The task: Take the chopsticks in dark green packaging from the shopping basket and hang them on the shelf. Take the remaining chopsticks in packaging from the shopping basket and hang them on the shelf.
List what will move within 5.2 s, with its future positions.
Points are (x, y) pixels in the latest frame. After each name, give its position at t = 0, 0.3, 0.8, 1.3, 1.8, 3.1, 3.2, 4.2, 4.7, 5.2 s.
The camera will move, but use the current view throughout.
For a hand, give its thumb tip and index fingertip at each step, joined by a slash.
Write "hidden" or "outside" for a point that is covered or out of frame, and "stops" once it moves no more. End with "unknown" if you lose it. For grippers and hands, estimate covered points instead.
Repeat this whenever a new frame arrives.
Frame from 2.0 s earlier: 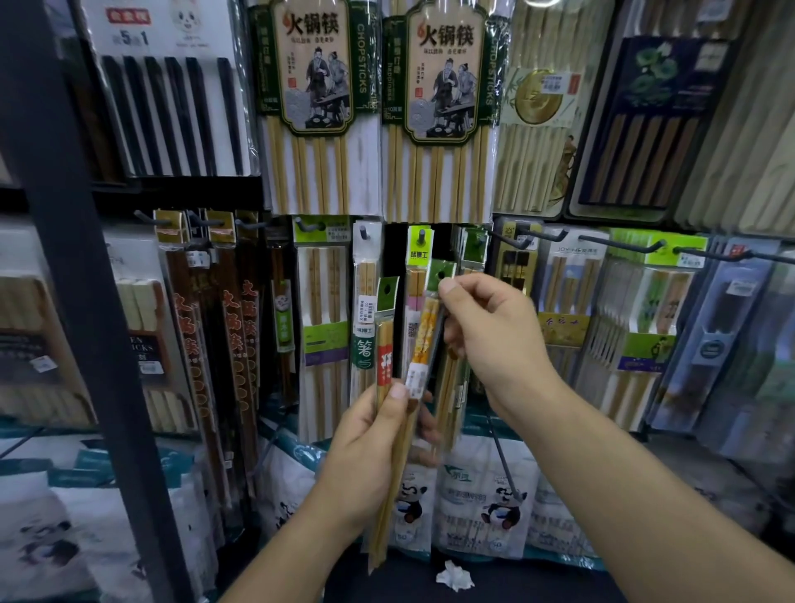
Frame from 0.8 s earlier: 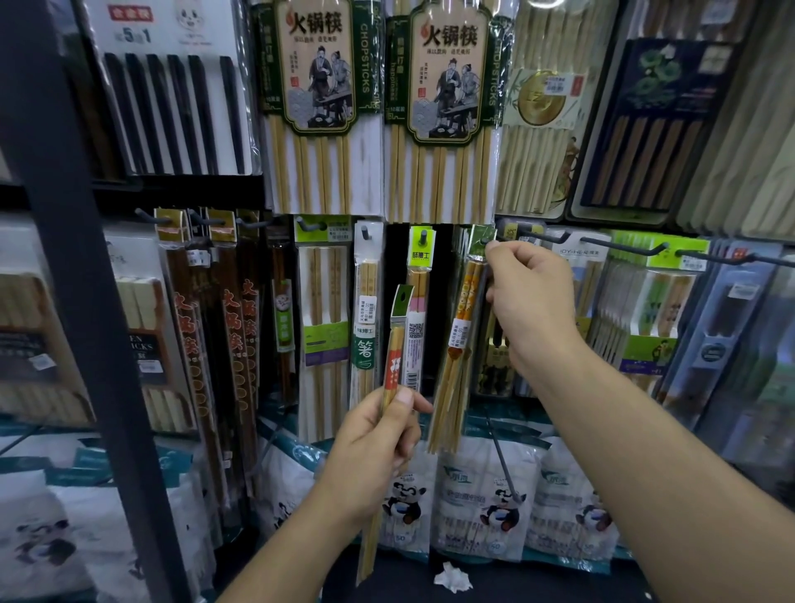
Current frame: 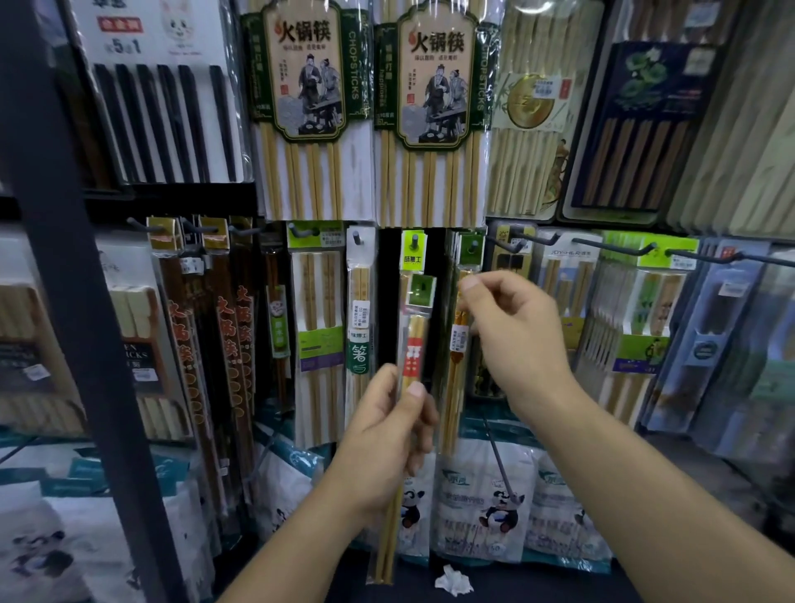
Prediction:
green-topped chopstick pack with red band: (401, 429) (450, 375) (462, 367) (464, 343) (457, 351) (440, 428) (440, 428) hidden hidden hidden
left hand: (420, 387)/(427, 404) (464, 355)/(480, 366) (462, 346)/(472, 338) (473, 342)/(458, 318) (462, 298)/(445, 275) outside outside outside outside outside
right hand: (467, 278)/(456, 292) (475, 259)/(466, 276) (492, 242)/(475, 267) (483, 281)/(486, 283) (461, 330)/(465, 293) outside outside outside outside outside

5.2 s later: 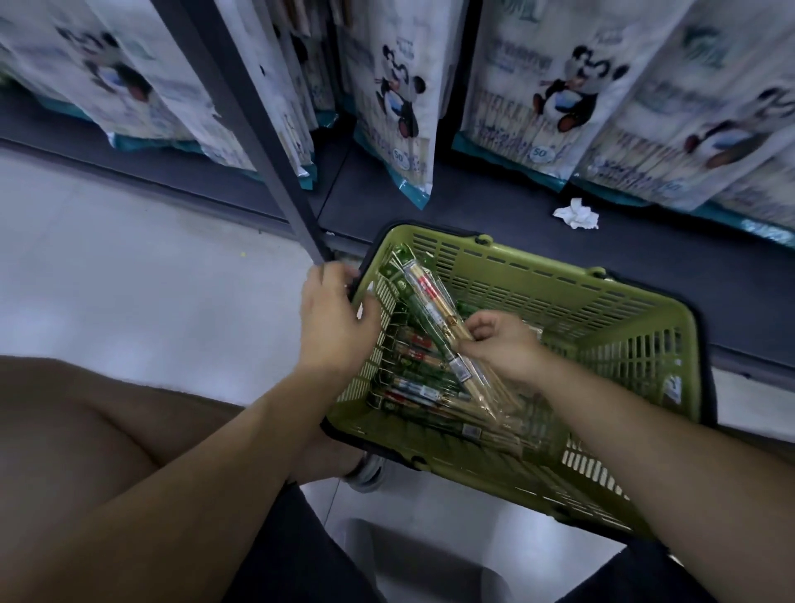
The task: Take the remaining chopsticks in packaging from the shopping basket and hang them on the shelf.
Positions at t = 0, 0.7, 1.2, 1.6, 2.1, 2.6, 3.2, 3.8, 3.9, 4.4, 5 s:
dark green chopstick pack with blue band: (453, 348) (369, 301) (360, 305) (361, 304) (379, 310) (364, 310) (359, 303) (360, 307) (359, 308) (376, 314) (437, 304)
left hand: (367, 291)/(360, 274) (378, 269)/(383, 278) (375, 275)/(378, 282) (376, 274)/(379, 280) (392, 286)/(395, 287) (390, 291)/(380, 283) (382, 289)/(375, 278) (383, 291)/(376, 284) (384, 291)/(377, 284) (404, 294)/(396, 281) (465, 258)/(470, 252)
right hand: (454, 348)/(459, 337) (424, 336)/(431, 341) (450, 431)/(451, 423) (455, 426)/(453, 425) (416, 330)/(413, 334) (424, 322)/(423, 314) (446, 426)/(453, 402) (448, 430)/(458, 434) (452, 435)/(461, 433) (452, 347)/(463, 355) (463, 297)/(478, 296)

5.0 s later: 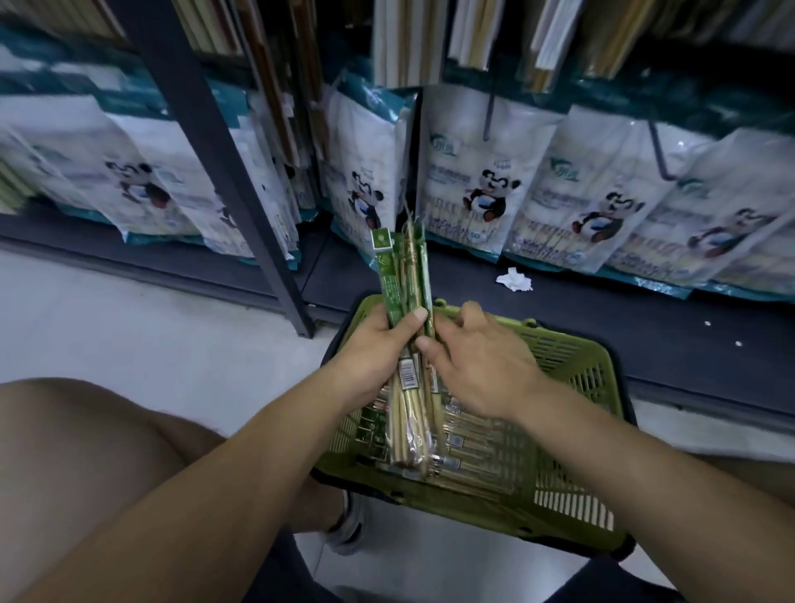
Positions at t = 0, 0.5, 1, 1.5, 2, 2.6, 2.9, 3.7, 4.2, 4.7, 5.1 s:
dark green chopstick pack: hidden (547, 172) hidden hidden hidden outside hidden hidden hidden hidden hidden
green-topped chopstick pack with red band: hidden (511, 179) outside outside outside outside outside outside outside hidden hidden
dark green chopstick pack with blue band: (401, 348) (457, 217) outside outside outside outside outside outside outside outside outside
left hand: (420, 312)/(424, 308) (524, 186)/(477, 142) outside outside outside outside outside outside outside outside outside
right hand: (418, 338)/(432, 340) (560, 82)/(567, 85) outside unknown

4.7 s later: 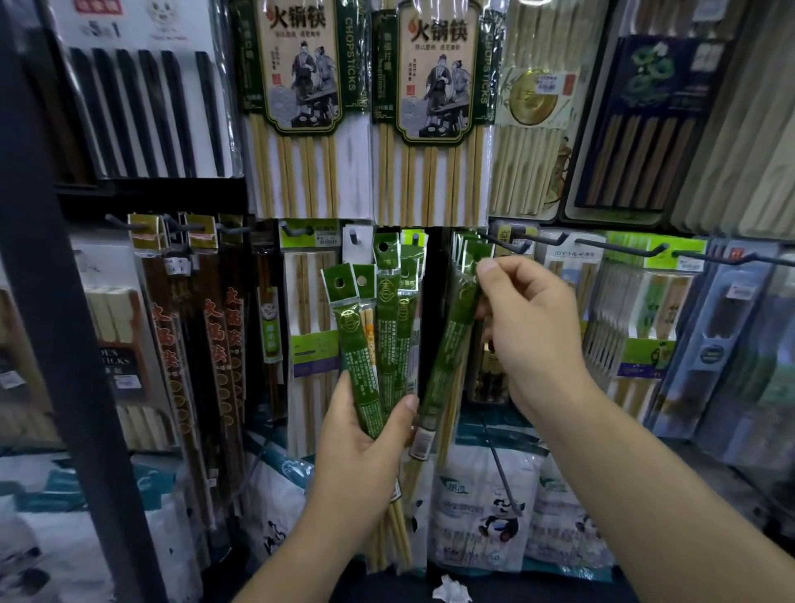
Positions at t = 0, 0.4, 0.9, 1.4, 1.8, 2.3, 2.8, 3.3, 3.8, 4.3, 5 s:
dark green chopstick pack: (439, 385) (462, 370) (454, 354) (455, 362) (455, 362) (455, 362) hidden hidden hidden hidden hidden
dark green chopstick pack: hidden (407, 390) (409, 391) (423, 378) (471, 369) (476, 373) (455, 371) hidden hidden hidden hidden
green-topped chopstick pack with pale blue pattern: hidden hidden hidden hidden hidden hidden (420, 409) (451, 377) (462, 372) (468, 356) (452, 360)
green-topped chopstick pack with orange pattern: hidden hidden hidden hidden hidden hidden (395, 409) (392, 421) (392, 423) (395, 420) (411, 423)
green-topped chopstick pack with red band: hidden hidden hidden hidden hidden hidden hidden (382, 402) (386, 407) (391, 407) (399, 404)
green-topped chopstick pack with orange pattern: (378, 410) (381, 414) (381, 416) (379, 416) (374, 416) (379, 417) (377, 419) (375, 421) (378, 424) (379, 424) (384, 427)
dark green chopstick pack with blue band: (371, 416) (374, 418) (376, 416) (375, 416) (371, 422) (378, 423) (384, 426) (371, 421) (374, 424) stops
left hand: (418, 392)/(360, 349) (420, 399)/(359, 348) (421, 401)/(389, 366) (418, 396)/(414, 382) (408, 397)/(396, 377) (423, 406)/(395, 381) (429, 410)/(421, 398) (405, 398)/(418, 396) (422, 404)/(371, 366) (411, 402)/(361, 360) (418, 406)/(423, 397)
right hand: (483, 261)/(469, 283) (484, 245)/(467, 268) (486, 258)/(478, 280) (470, 276)/(455, 293) (489, 255)/(481, 278) (486, 256)/(482, 292) (442, 298)/(433, 294) (481, 257)/(466, 280) (484, 246)/(475, 285) (489, 248)/(490, 295) (451, 287)/(436, 313)

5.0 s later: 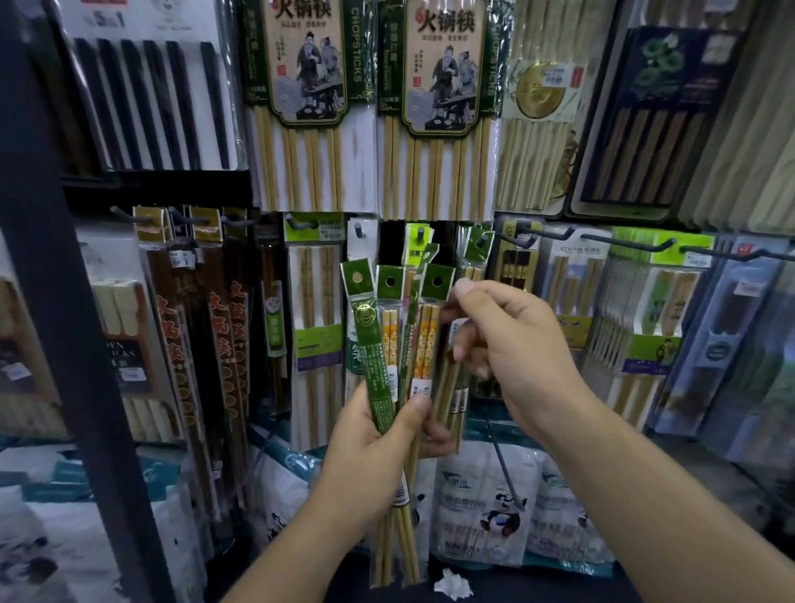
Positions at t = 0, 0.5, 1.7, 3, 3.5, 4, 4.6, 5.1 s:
green-topped chopstick pack with orange pattern: (415, 416) (466, 352) (464, 359) hidden hidden hidden hidden hidden
green-topped chopstick pack with red band: (404, 398) (397, 408) (420, 409) (472, 351) (461, 367) hidden hidden hidden
green-topped chopstick pack with orange pattern: (389, 420) (379, 418) (397, 419) (389, 422) (405, 406) (470, 365) (476, 363) (474, 352)
left hand: (422, 399)/(428, 391) (404, 390)/(420, 380) (432, 404)/(436, 398) (406, 386)/(399, 368) (425, 382)/(427, 387) (412, 378)/(417, 387) (403, 385)/(428, 389) (406, 385)/(431, 394)
right hand: (457, 281)/(441, 307) (494, 241)/(481, 262) (448, 283)/(439, 297) (491, 256)/(494, 276) (442, 290)/(433, 310) (493, 239)/(484, 273) (492, 245)/(494, 284) (497, 239)/(504, 283)

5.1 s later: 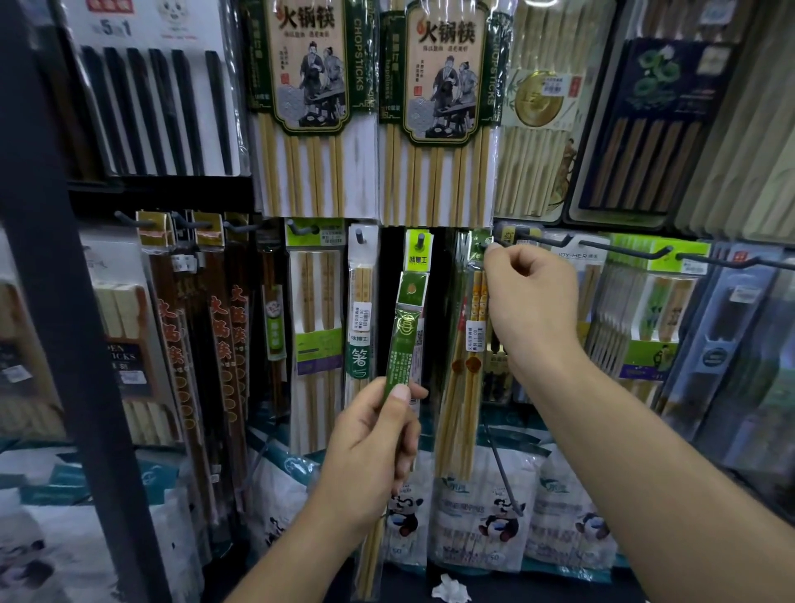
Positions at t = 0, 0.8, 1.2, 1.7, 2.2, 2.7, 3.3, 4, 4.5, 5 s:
dark green chopstick pack with blue band: (389, 429) (410, 427) (445, 412) (453, 385) (468, 379) (470, 365) (468, 354) (458, 340) (454, 334) (458, 332)
left hand: (405, 389)/(430, 399) (427, 389)/(432, 373) (472, 373)/(492, 400) (470, 347)/(477, 366) (475, 334)/(474, 325) (471, 350)/(472, 333) (474, 283)/(444, 262) (465, 263)/(462, 268) (455, 272)/(443, 268) (459, 310)/(437, 298)
right hand: (496, 246)/(503, 289) (504, 263)/(499, 277) (481, 275)/(467, 278) (484, 261)/(484, 265) (489, 244)/(486, 250) (489, 254)/(484, 261) (483, 298)/(481, 269) (475, 282)/(462, 265) (470, 292)/(455, 280) (476, 326)/(463, 308)

